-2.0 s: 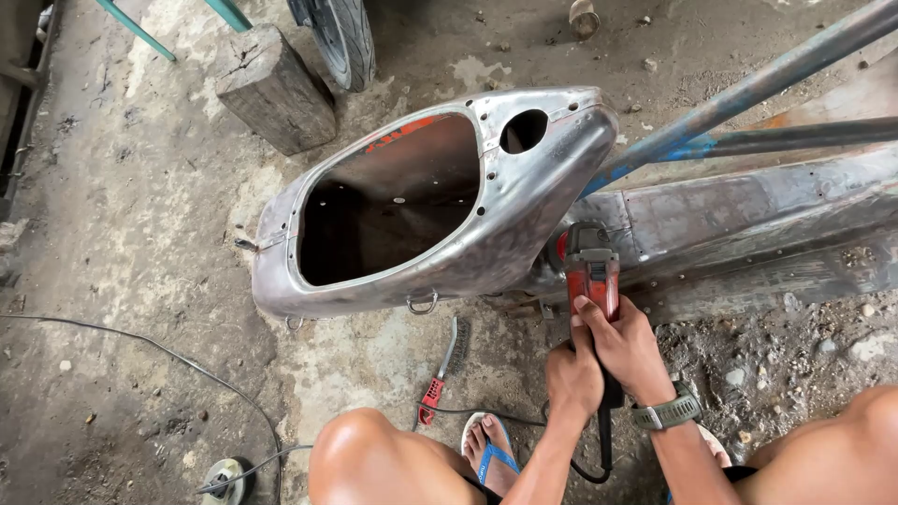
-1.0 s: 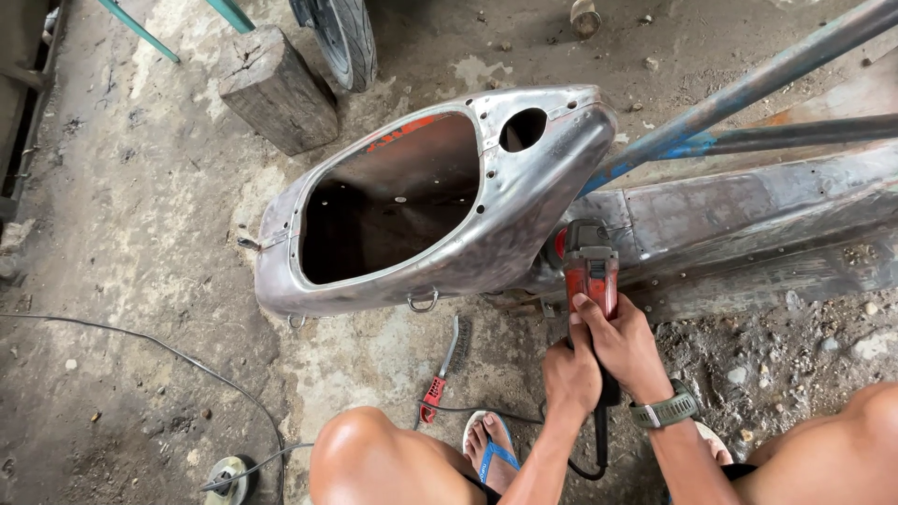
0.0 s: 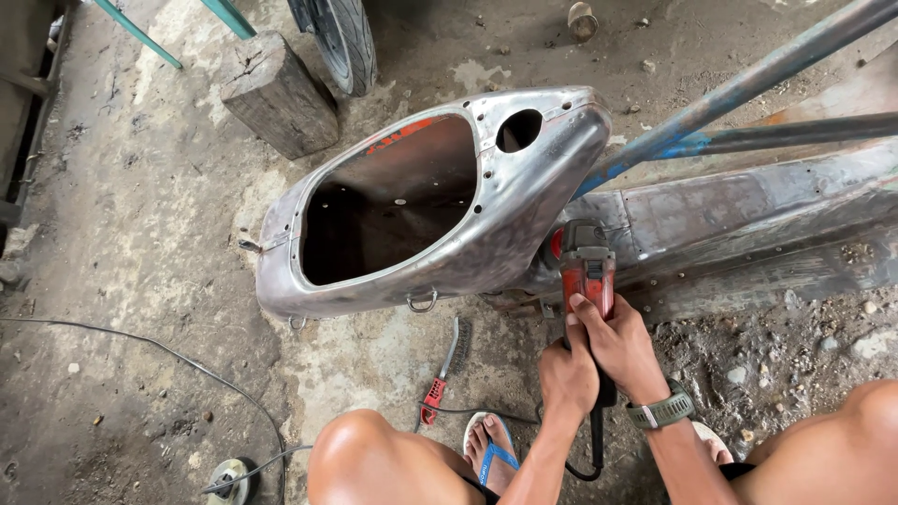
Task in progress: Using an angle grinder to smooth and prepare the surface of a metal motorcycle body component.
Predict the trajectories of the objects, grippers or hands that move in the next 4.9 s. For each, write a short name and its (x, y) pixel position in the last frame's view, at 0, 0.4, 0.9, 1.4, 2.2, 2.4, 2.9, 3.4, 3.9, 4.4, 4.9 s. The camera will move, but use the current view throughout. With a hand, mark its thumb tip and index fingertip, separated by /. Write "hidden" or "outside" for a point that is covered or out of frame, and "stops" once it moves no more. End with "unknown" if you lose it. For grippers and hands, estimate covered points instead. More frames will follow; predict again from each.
red angle grinder: (586, 279) (587, 279) (587, 282) (588, 283) (587, 283) (586, 282) (627, 288) (601, 290) (594, 289) stops
left hand: (574, 319)/(593, 366) (575, 319)/(592, 364) (575, 322)/(593, 369) (574, 324)/(590, 371) (573, 323)/(585, 366) (572, 323)/(585, 364) (613, 329)/(623, 371) (591, 330)/(614, 372) (581, 328)/(605, 371) (580, 326)/(605, 371) (578, 326)/(605, 363)
right hand: (577, 305)/(583, 319) (577, 304)/(581, 316) (578, 307)/(580, 317) (578, 309)/(581, 319) (577, 307)/(578, 316) (576, 307)/(577, 316) (616, 314)/(617, 322) (593, 318)/(600, 323) (583, 312)/(592, 320) (583, 312)/(595, 325) (579, 311)/(594, 316)

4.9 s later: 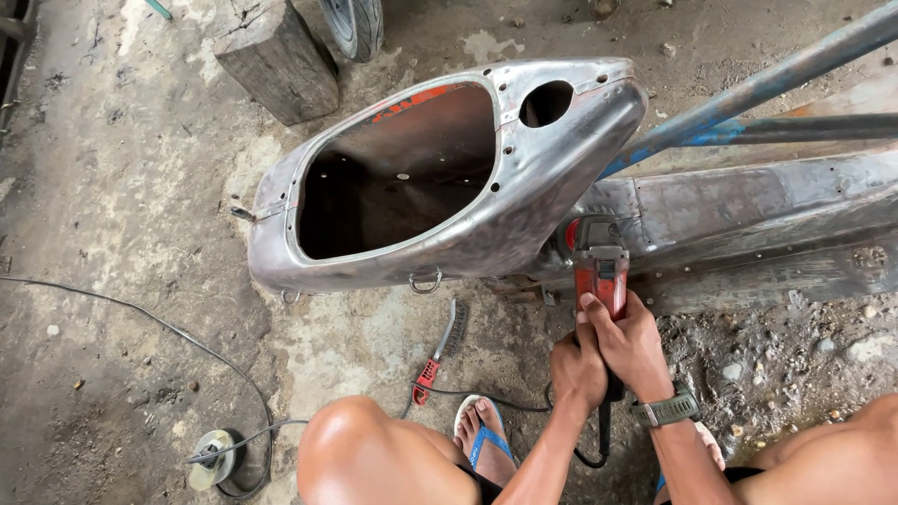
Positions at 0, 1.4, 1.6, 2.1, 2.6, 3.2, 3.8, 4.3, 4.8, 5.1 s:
red angle grinder: (600, 279) (598, 282) (598, 282) (598, 282) (598, 282) (597, 282) (627, 282) (609, 290) stops
left hand: (584, 318)/(607, 356) (579, 321)/(601, 359) (583, 321)/(604, 361) (583, 322)/(601, 361) (582, 321)/(597, 362) (579, 320)/(595, 359) (607, 320)/(619, 361) (593, 328)/(611, 363) (587, 326)/(607, 364) (585, 324)/(607, 362)
right hand: (586, 303)/(598, 308) (584, 303)/(593, 311) (582, 303)/(593, 311) (583, 304)/(594, 312) (586, 308)/(595, 320) (585, 306)/(590, 317) (615, 304)/(619, 311) (597, 314)/(605, 327) (592, 311)/(601, 324) (591, 311)/(600, 320)

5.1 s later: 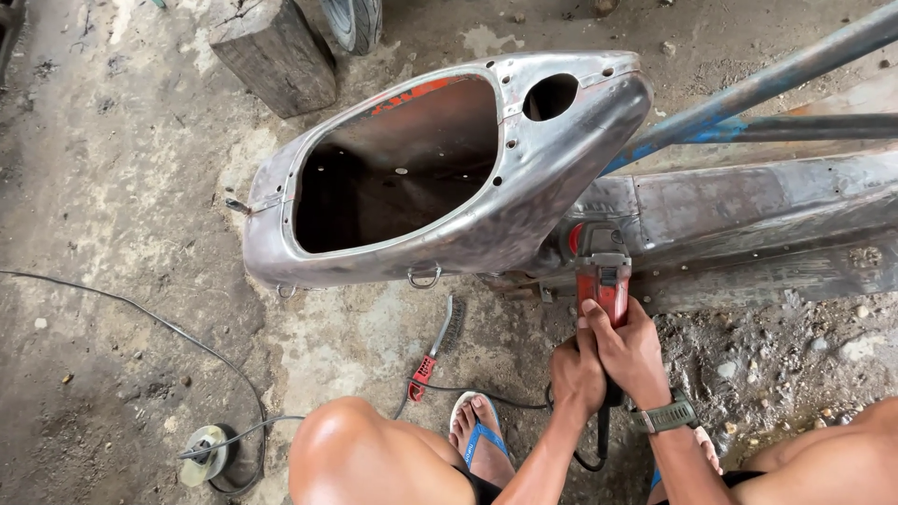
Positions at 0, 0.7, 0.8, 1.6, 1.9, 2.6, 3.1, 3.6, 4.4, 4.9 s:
red angle grinder: (603, 285) (603, 282) (603, 282) (601, 283) (601, 282) (601, 274) (600, 267) stops
left hand: (584, 322)/(605, 360) (584, 319)/(603, 361) (583, 322)/(604, 360) (587, 323)/(604, 360) (583, 320)/(602, 358) (583, 313)/(603, 354) (585, 304)/(605, 351) (586, 304)/(604, 346) (578, 301)/(596, 346) (577, 301)/(596, 345)
right hand: (590, 309)/(599, 318) (589, 307)/(599, 313) (585, 303)/(598, 310) (584, 303)/(595, 312) (584, 301)/(595, 312) (585, 292)/(596, 306) (583, 286)/(595, 302) (582, 283)/(592, 302) (581, 280)/(587, 300) (580, 279)/(584, 299)

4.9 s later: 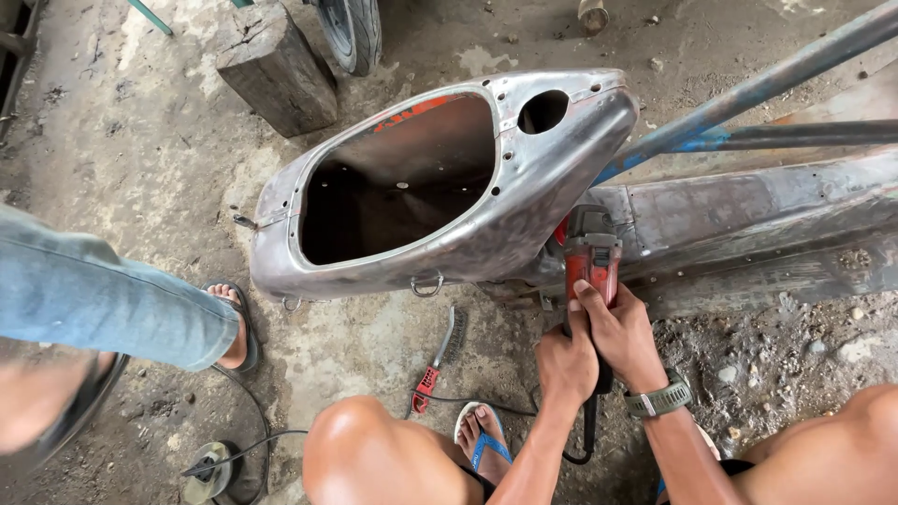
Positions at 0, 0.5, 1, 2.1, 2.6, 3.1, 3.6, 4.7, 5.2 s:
red angle grinder: (591, 268) (593, 269) (591, 270) (602, 283) (594, 280) (591, 279) (590, 278) (591, 279) (625, 293)
left hand: (574, 305)/(593, 349) (579, 311)/(595, 356) (577, 313)/(590, 358) (583, 322)/(597, 366) (571, 318)/(587, 362) (573, 316)/(583, 358) (568, 315)/(583, 355) (576, 317)/(579, 359) (608, 333)/(598, 371)
right hand: (575, 284)/(581, 305) (577, 286)/(581, 307) (575, 286)/(578, 308) (589, 298)/(588, 315) (580, 296)/(581, 312) (578, 296)/(579, 312) (576, 293)/(575, 313) (583, 301)/(572, 310) (619, 314)/(602, 320)

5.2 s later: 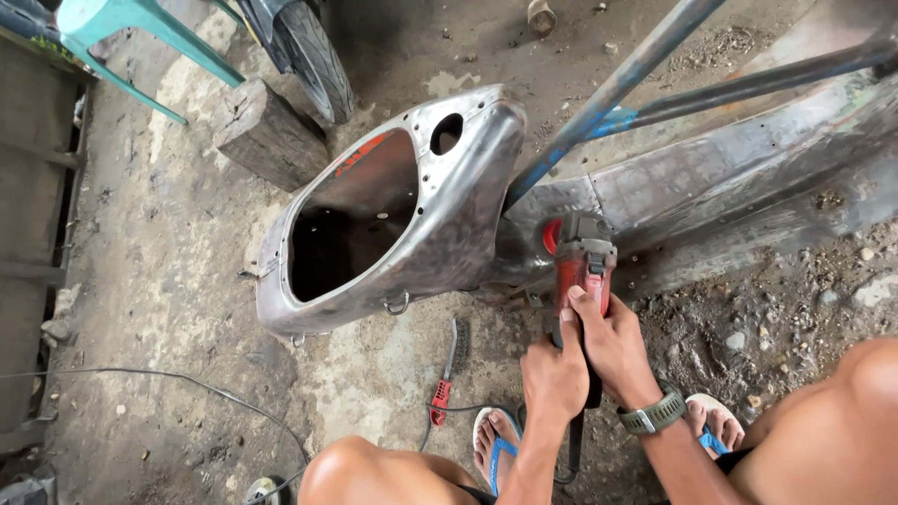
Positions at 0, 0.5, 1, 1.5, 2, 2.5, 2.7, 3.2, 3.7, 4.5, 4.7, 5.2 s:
red angle grinder: (584, 276) (603, 283) (627, 293) (690, 274) (677, 272) (639, 278) (624, 278) (602, 275) (600, 264) (588, 263) stops
left hand: (569, 317)/(574, 356) (590, 322)/(596, 369) (610, 333)/(612, 371) (669, 315)/(666, 354) (661, 311)/(655, 349) (625, 320)/(639, 356) (607, 318)/(631, 352) (589, 309)/(632, 349) (592, 298)/(633, 340) (583, 295)/(622, 336) stops
right hand: (578, 297)/(569, 306) (597, 304)/(590, 312) (619, 317)/(611, 318) (688, 296)/(672, 305) (682, 290)/(661, 295) (640, 297)/(633, 305) (620, 300)/(621, 308) (597, 299)/(607, 298) (594, 289)/(611, 299) (581, 287)/(602, 296) (578, 286)/(599, 296) (576, 285)/(596, 294)

